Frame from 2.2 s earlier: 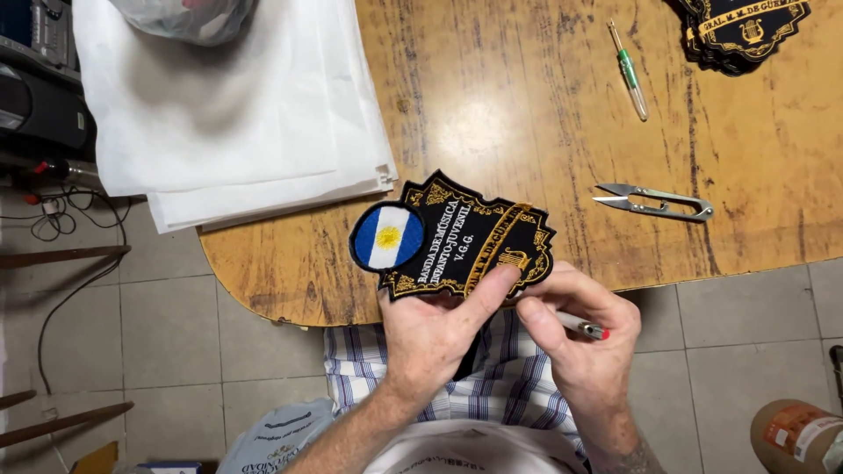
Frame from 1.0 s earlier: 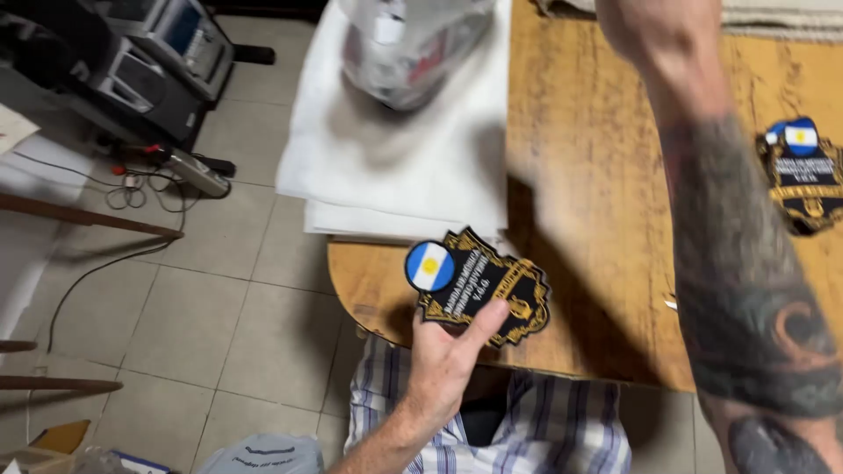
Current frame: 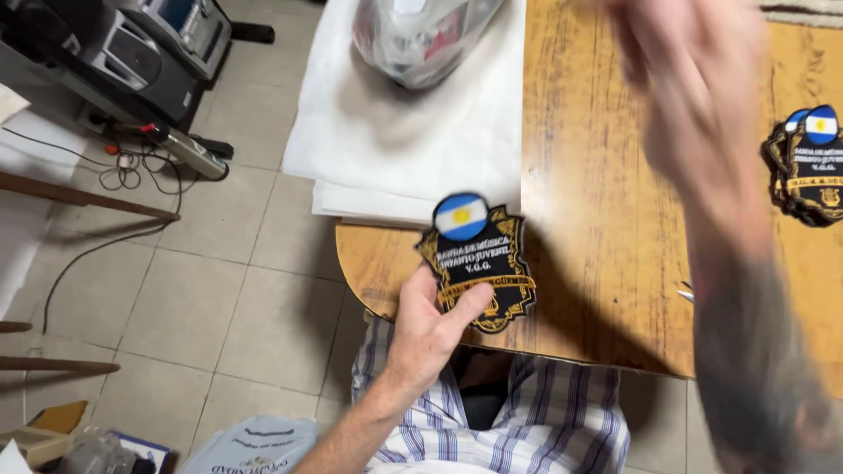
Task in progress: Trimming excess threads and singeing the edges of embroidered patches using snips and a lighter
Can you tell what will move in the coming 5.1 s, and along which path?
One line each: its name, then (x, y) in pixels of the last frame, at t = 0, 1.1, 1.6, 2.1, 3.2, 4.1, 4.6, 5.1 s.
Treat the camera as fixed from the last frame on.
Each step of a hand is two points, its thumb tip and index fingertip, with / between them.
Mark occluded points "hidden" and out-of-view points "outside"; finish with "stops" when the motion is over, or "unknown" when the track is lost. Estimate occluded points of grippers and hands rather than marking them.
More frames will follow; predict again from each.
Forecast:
black and gold embroidered patch with flag: (477, 263) (585, 260) (588, 264) (577, 260) (568, 296) (588, 280) stops
small white lighter with red button: hidden (587, 342) (617, 342) (618, 352) (632, 360) (605, 365) (605, 365) (610, 353)
left hand: (486, 291)/(477, 269) (596, 292)/(578, 273) (603, 296)/(590, 278) (601, 288)/(584, 281) (603, 314)/(588, 290) (596, 312)/(583, 294) (597, 313)/(585, 299) (590, 304)/(582, 301)
right hand: (671, 53)/(613, 73) (588, 347)/(621, 377) (602, 343)/(631, 376) (625, 353)/(642, 367) (641, 360)/(640, 357) (609, 368)/(613, 359) (609, 368)/(611, 354) (610, 365)/(617, 358)

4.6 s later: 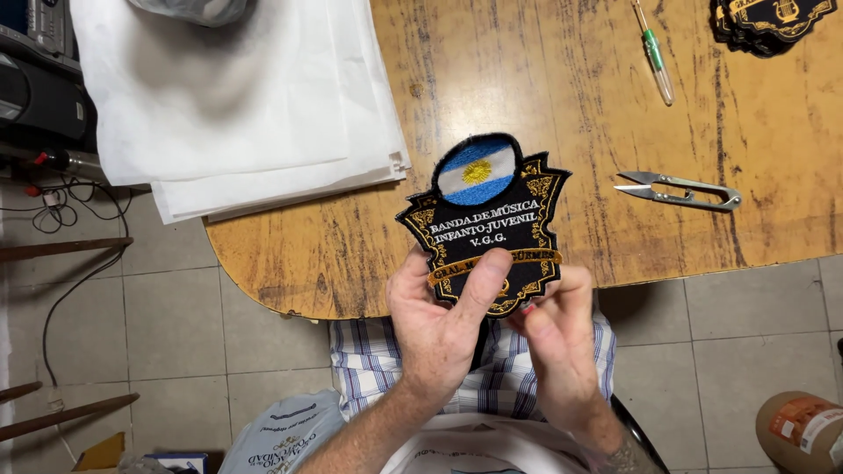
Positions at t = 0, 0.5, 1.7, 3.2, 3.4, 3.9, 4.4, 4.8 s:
black and gold embroidered patch with flag: (485, 225) (483, 223) (489, 243) (492, 217) (497, 239) (495, 239) (503, 250) (495, 237)
small white lighter with red button: (531, 309) (536, 293) (526, 283) (564, 309) (582, 290) (560, 279) (520, 278) (576, 292)
left hand: (498, 260)/(486, 243) (486, 253)/(480, 248) (485, 255)/(477, 262) (481, 264)/(463, 242) (489, 267)/(461, 249) (486, 265)/(461, 254) (490, 272)/(469, 263) (485, 269)/(453, 254)
right hand: (534, 313)/(538, 294) (537, 309)/(546, 295) (533, 300)/(539, 287) (581, 298)/(568, 286) (592, 284)/(600, 285) (550, 285)/(573, 305) (514, 289)/(540, 312) (515, 281)/(519, 281)

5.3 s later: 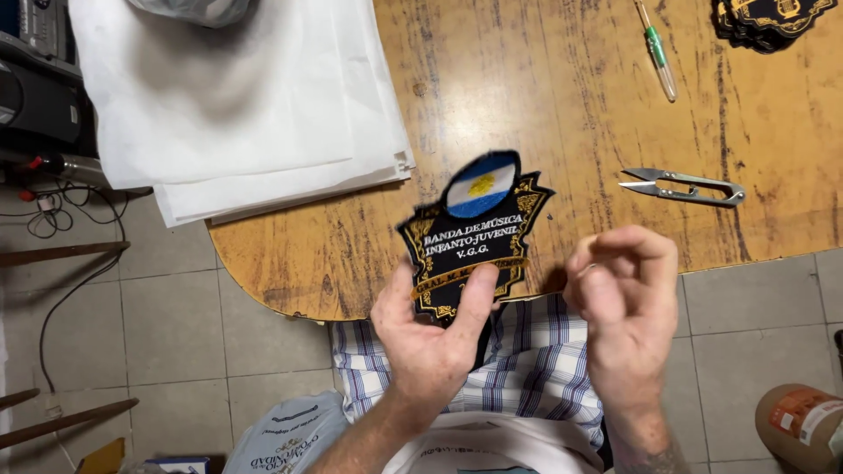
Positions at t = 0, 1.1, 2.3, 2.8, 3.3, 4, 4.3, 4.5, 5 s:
black and gold embroidered patch with flag: (474, 237) (483, 248) (490, 232) (497, 228) (500, 229) (498, 217) (507, 211) (517, 220) (522, 229)
small white lighter with red button: (586, 275) (582, 278) (555, 307) (588, 322) (599, 343) (583, 292) (551, 289) (542, 293) (546, 286)
left hand: (487, 272)/(470, 259) (493, 282)/(481, 254) (504, 276)/(477, 268) (508, 277)/(462, 241) (514, 278)/(478, 247) (499, 266)/(473, 240) (498, 252)/(488, 243) (506, 257)/(500, 247) (511, 265)/(505, 256)
right hand: (593, 272)/(602, 244) (547, 291)/(575, 244) (535, 316)/(575, 325) (535, 305)/(535, 310) (541, 322)/(546, 314) (577, 298)/(583, 268) (538, 299)/(579, 290) (526, 301)/(567, 298) (530, 299)/(573, 299)

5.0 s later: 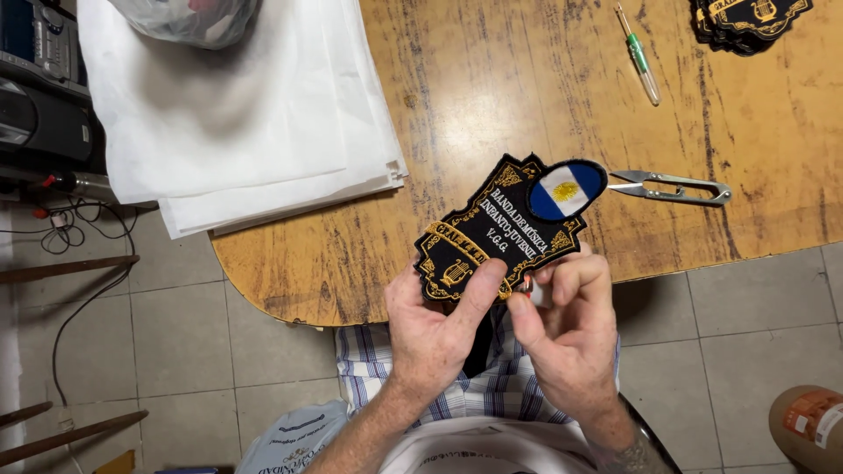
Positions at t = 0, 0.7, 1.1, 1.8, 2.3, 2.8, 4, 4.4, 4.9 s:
black and gold embroidered patch with flag: (507, 230) (507, 232) (499, 236) (478, 236) (459, 222) (464, 228) (472, 211) (462, 205) (466, 208)
small white lighter with red button: (533, 286) (567, 274) (588, 265) (551, 288) (543, 282) (523, 290) (587, 290) (541, 303) (532, 298)
left hand: (496, 266)/(492, 257) (494, 268)/(489, 260) (480, 270)/(476, 265) (454, 258)/(420, 304) (449, 218)/(439, 253) (452, 224)/(442, 259) (501, 265)/(491, 265) (488, 254)/(481, 255) (491, 257)/(465, 290)
right hand: (519, 299)/(560, 298) (548, 283)/(592, 288) (567, 271)/(617, 279) (539, 295)/(578, 296) (538, 294)/(570, 322) (509, 303)/(549, 324) (550, 260)/(542, 264) (530, 303)/(565, 308) (515, 303)/(555, 322)

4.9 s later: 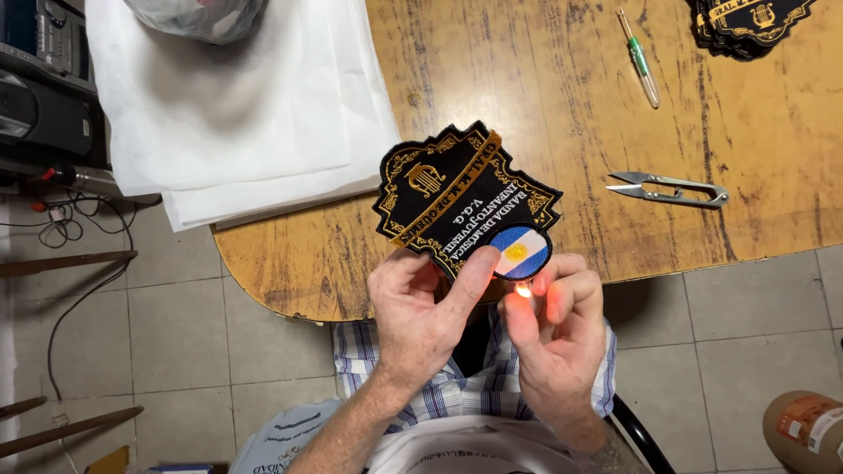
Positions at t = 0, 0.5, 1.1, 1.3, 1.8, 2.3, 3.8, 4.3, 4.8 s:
black and gold embroidered patch with flag: (468, 204) (465, 202) (477, 184) (477, 169) (475, 158) (468, 199) (493, 201) (472, 202) (473, 208)
small white lighter with red button: (531, 295) (552, 287) (533, 312) (548, 295) (511, 285) (514, 286) (538, 269) (583, 317) (571, 338)
left hand: (491, 253)/(465, 286) (487, 253)/(469, 279) (463, 234)/(471, 207) (468, 227)/(470, 205) (468, 229)/(453, 206) (478, 250)/(452, 247) (486, 254)/(465, 241) (481, 254)/(449, 226) (494, 266)/(442, 227)
right hand: (515, 299)/(553, 319) (535, 285)/(575, 309) (505, 330)/(540, 300) (542, 301)/(518, 276) (528, 263)/(517, 312) (530, 272)/(514, 266) (547, 277)/(553, 270) (520, 298)/(549, 263) (507, 307)/(540, 280)

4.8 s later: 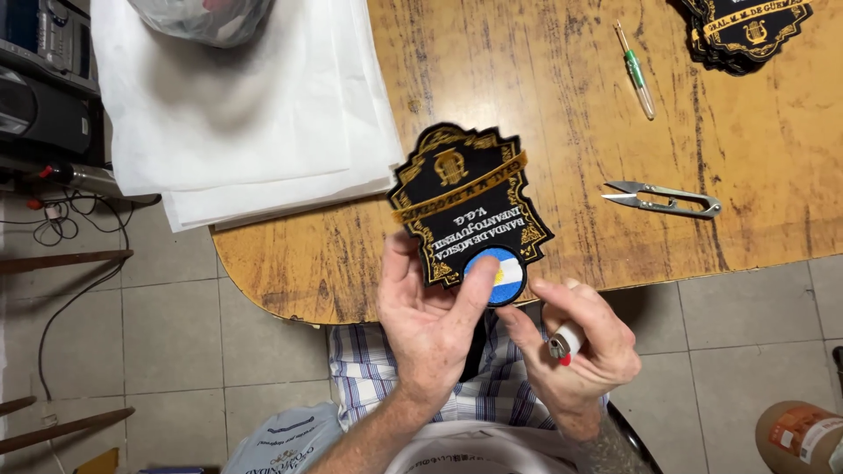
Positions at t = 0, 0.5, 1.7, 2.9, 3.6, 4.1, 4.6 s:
black and gold embroidered patch with flag: (470, 213) (467, 208) (487, 220) (479, 204) (489, 205) (495, 209) (512, 214)
small white lighter with red button: (565, 344) (556, 359) (575, 297) (545, 282) (545, 295) (568, 280) (608, 305)
left hand: (490, 271)/(440, 232) (504, 280)/(451, 230) (502, 282)/(461, 246) (501, 279)/(455, 238) (506, 284)/(462, 244) (510, 287)/(477, 257) (511, 288)/(486, 242)
right hand: (503, 312)/(535, 285) (506, 309)/(533, 292) (527, 282)/(525, 284) (536, 297)/(572, 287) (520, 304)/(563, 316) (544, 285)/(588, 302) (559, 276)/(555, 273)

